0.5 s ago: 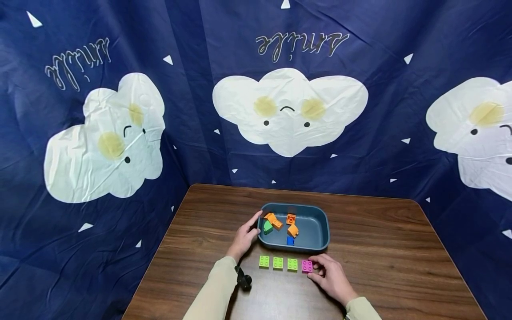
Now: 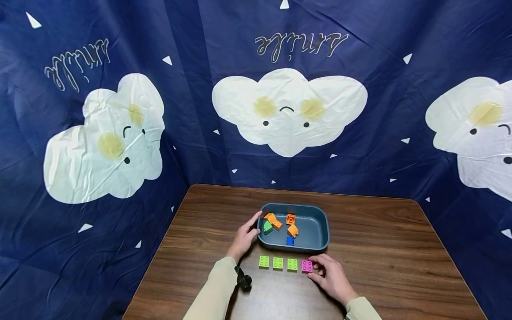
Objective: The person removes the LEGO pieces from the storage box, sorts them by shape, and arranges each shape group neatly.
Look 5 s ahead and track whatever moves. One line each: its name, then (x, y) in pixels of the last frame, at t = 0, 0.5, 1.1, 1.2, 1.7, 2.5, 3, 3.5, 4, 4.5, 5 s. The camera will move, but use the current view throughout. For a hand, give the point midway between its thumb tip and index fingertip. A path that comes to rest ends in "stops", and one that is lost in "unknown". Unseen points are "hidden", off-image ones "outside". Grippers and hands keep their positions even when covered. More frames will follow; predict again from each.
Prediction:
right hand: (302, 270) (304, 271) (306, 261) (305, 255) (293, 234) (283, 242) (284, 243) (283, 243) (278, 242) (283, 239) (284, 234)

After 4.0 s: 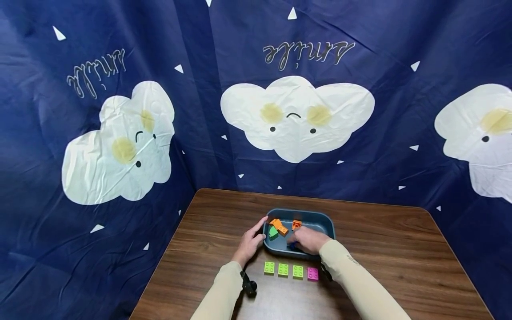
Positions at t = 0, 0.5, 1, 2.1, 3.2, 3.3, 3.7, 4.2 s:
blue LEGO brick: (294, 245) (296, 242) (298, 237) (311, 249) (331, 277) stops
right hand: (284, 248) (288, 245) (290, 240) (304, 252) (325, 279) stops

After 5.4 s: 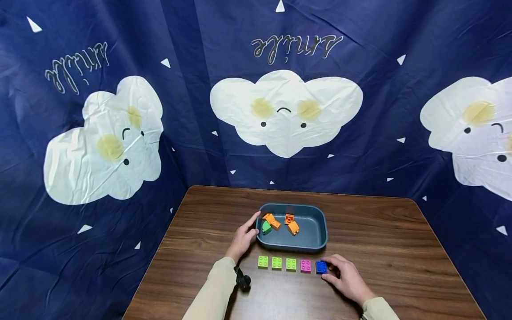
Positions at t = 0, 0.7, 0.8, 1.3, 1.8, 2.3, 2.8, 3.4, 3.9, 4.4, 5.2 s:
right hand: (315, 270) (318, 269) (320, 269) (318, 258) (302, 237) (290, 228) (284, 230) (285, 236) (284, 238) (283, 232) (280, 235)

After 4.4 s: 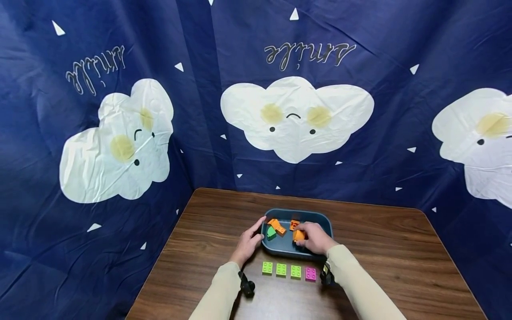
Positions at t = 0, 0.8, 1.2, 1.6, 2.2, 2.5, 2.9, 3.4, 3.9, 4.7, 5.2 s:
orange LEGO brick: (299, 236) (299, 238) (295, 246) (292, 251) (288, 266) (286, 271) (278, 286) (267, 292) (265, 287) stops
right hand: (289, 238) (286, 241) (283, 248) (283, 249) (279, 271) (277, 275) (268, 288) (260, 296) (260, 289) stops

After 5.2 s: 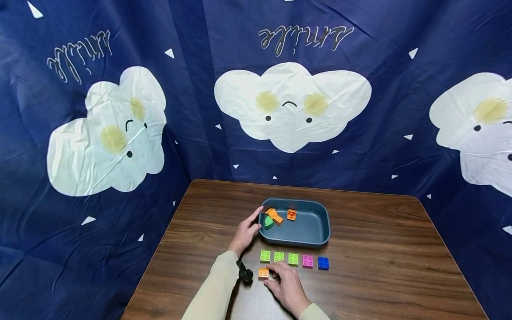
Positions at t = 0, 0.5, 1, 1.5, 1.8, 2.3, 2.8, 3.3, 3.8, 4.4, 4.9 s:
right hand: (258, 276) (262, 277) (272, 264) (280, 237) (277, 224) (274, 220) (273, 221) (268, 225) (270, 230) (274, 223) (279, 228)

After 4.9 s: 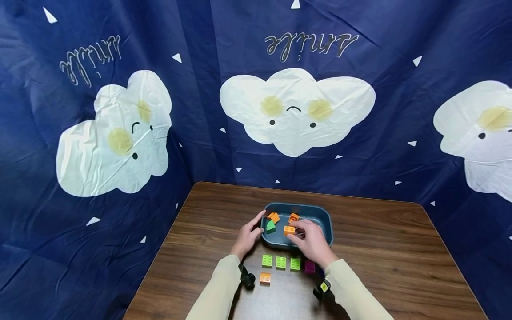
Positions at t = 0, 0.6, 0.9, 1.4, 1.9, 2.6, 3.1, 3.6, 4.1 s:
orange LEGO brick: (289, 230) (286, 256) (287, 265) (283, 278) stops
right hand: (281, 232) (280, 258) (280, 268) (277, 281) stops

